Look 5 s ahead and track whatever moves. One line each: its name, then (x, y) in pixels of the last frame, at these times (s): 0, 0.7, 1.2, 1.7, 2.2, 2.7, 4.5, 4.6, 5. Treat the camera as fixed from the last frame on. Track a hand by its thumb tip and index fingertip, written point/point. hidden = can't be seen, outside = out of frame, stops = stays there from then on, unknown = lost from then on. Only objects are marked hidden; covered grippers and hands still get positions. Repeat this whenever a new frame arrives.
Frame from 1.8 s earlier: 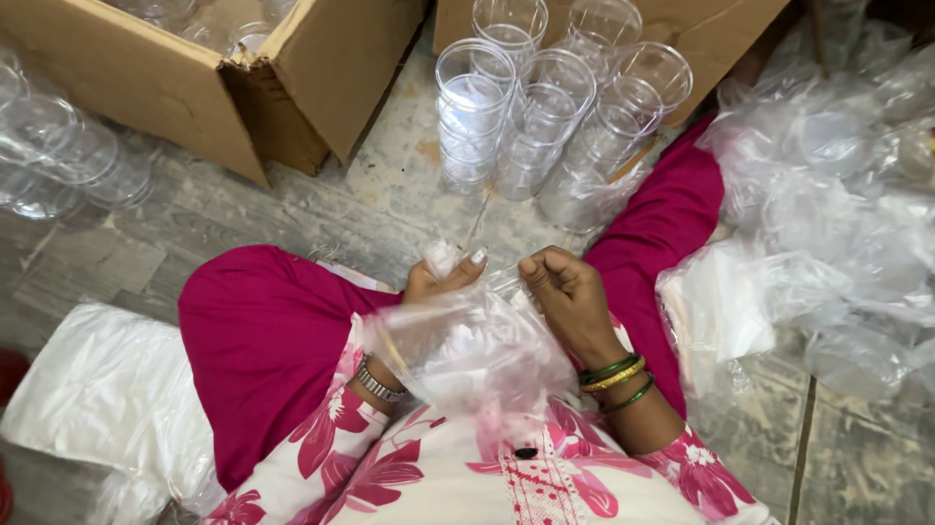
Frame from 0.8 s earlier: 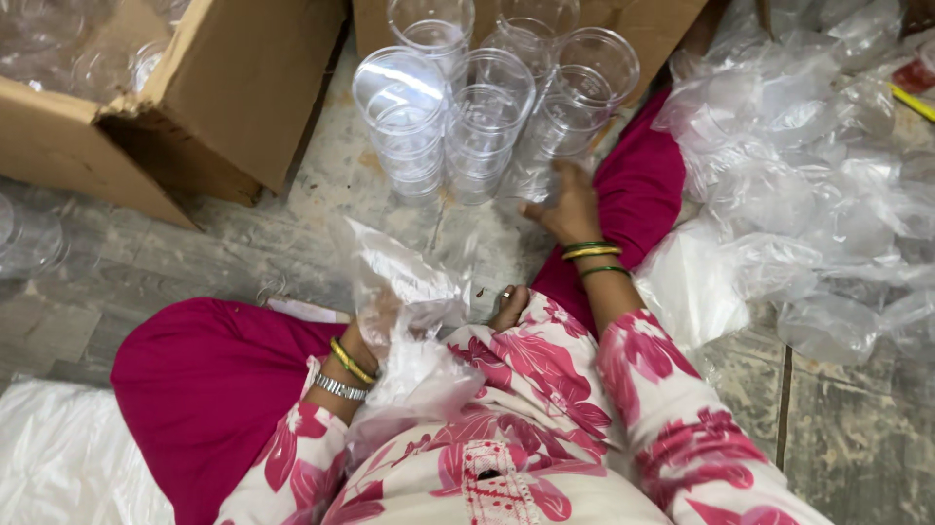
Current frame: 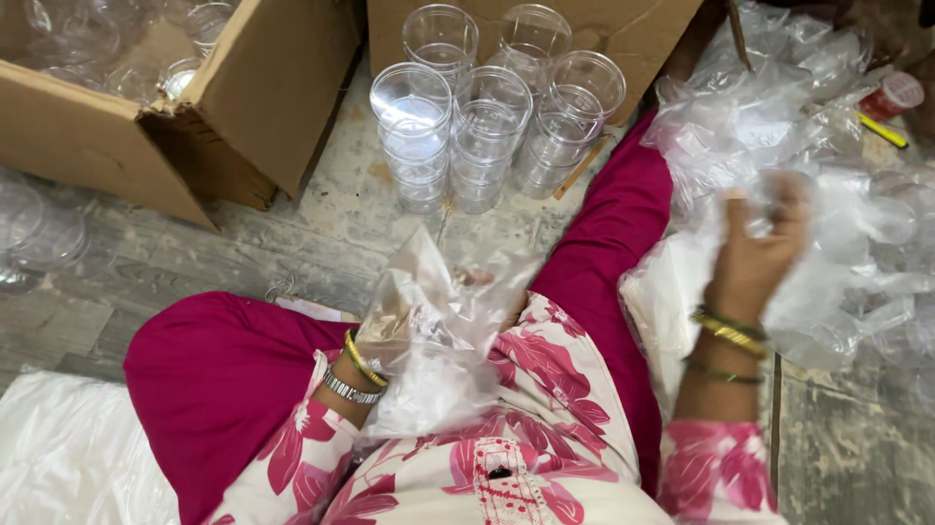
bunch of clear plastic bags: (431, 350) (413, 316) (397, 214) (424, 313) (437, 314) (435, 308) (354, 230) (339, 217) (337, 207)
clear plastic cup: (411, 105) (411, 105) (402, 109) (460, 234) (662, 263) hidden hidden hidden hidden
thin clear plastic bag: hidden (436, 230) (414, 146) (458, 263) (678, 251) hidden hidden hidden hidden
left hand: (462, 314)/(466, 316) (425, 250)/(433, 254) (389, 133)/(395, 134) (424, 207)/(442, 211) (426, 237)/(410, 200) (425, 229)/(423, 204) (291, 179)/(295, 176) (225, 159)/(229, 155) (228, 159)/(258, 151)
right hand: (723, 196)/(776, 169) (469, 167)/(467, 157) (437, 84)/(435, 72) (527, 179)/(490, 170) (789, 215)/(754, 233) (602, 227)/(603, 213) (402, 216)/(399, 214) (406, 238)/(401, 237) (418, 262)/(410, 258)

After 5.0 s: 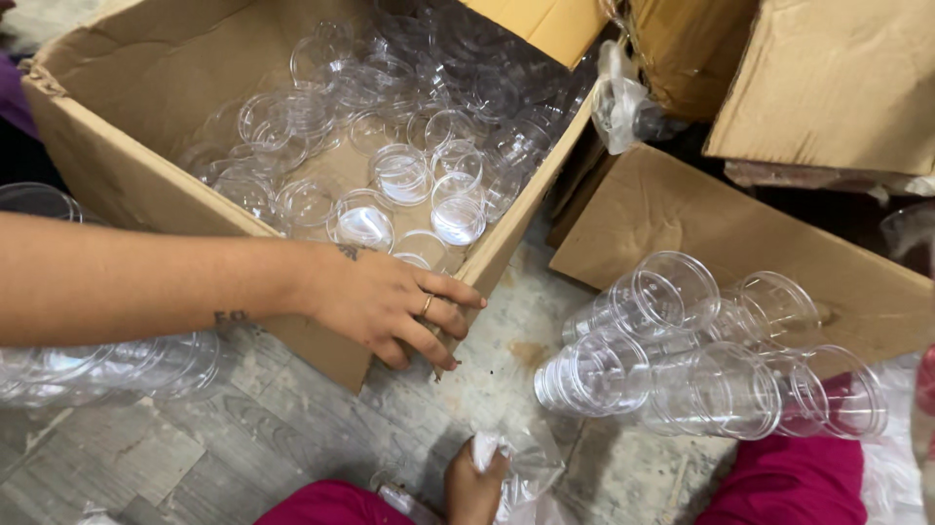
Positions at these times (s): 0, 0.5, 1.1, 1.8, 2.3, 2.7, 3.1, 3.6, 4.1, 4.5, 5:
bunch of clear plastic bags: (523, 481) (539, 483) (533, 509) (516, 523) outside outside outside (601, 446) outside outside outside
clear plastic cup: (720, 391) (720, 391) (720, 391) (720, 391) (720, 391) (720, 391) (720, 391) (686, 373) outside outside outside
thin clear plastic bag: hidden hidden hidden hidden hidden outside outside (656, 422) outside outside outside
brown cardboard box: (804, 85) (784, 69) (651, 86) (459, 303) stops
left hand: (406, 371)/(442, 371) (526, 438)/(524, 422) (512, 450)/(510, 440) (503, 442)/(501, 424) outside outside (598, 520)/outside (621, 349)/(606, 341) outside outside outside
right hand: (516, 445)/(509, 439) (531, 438)/(526, 431) (529, 130)/(545, 108) outside outside outside outside (727, 373)/(733, 362) outside/(692, 518) outside outside

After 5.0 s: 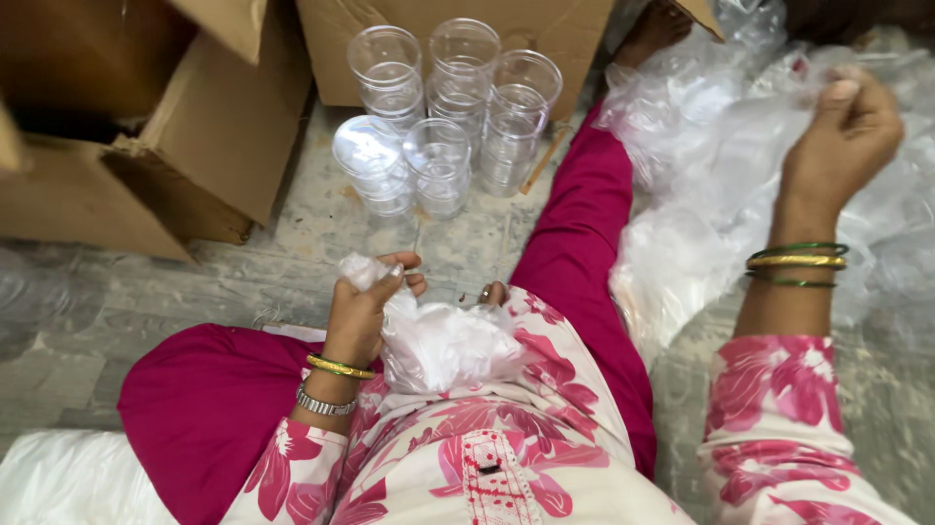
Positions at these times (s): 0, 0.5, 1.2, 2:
bunch of clear plastic bags: (438, 335) (410, 319) (418, 318) (379, 339)
stack of clear plastic cups: (440, 166) (440, 166) (416, 228) (384, 225)
left hand: (400, 272)/(408, 257) (357, 252)/(351, 233) (384, 242)/(380, 222) (362, 240)/(361, 242)
right hand: (841, 77)/(835, 70) (511, 164)/(492, 175) (466, 201)/(448, 236) (413, 343)/(403, 324)

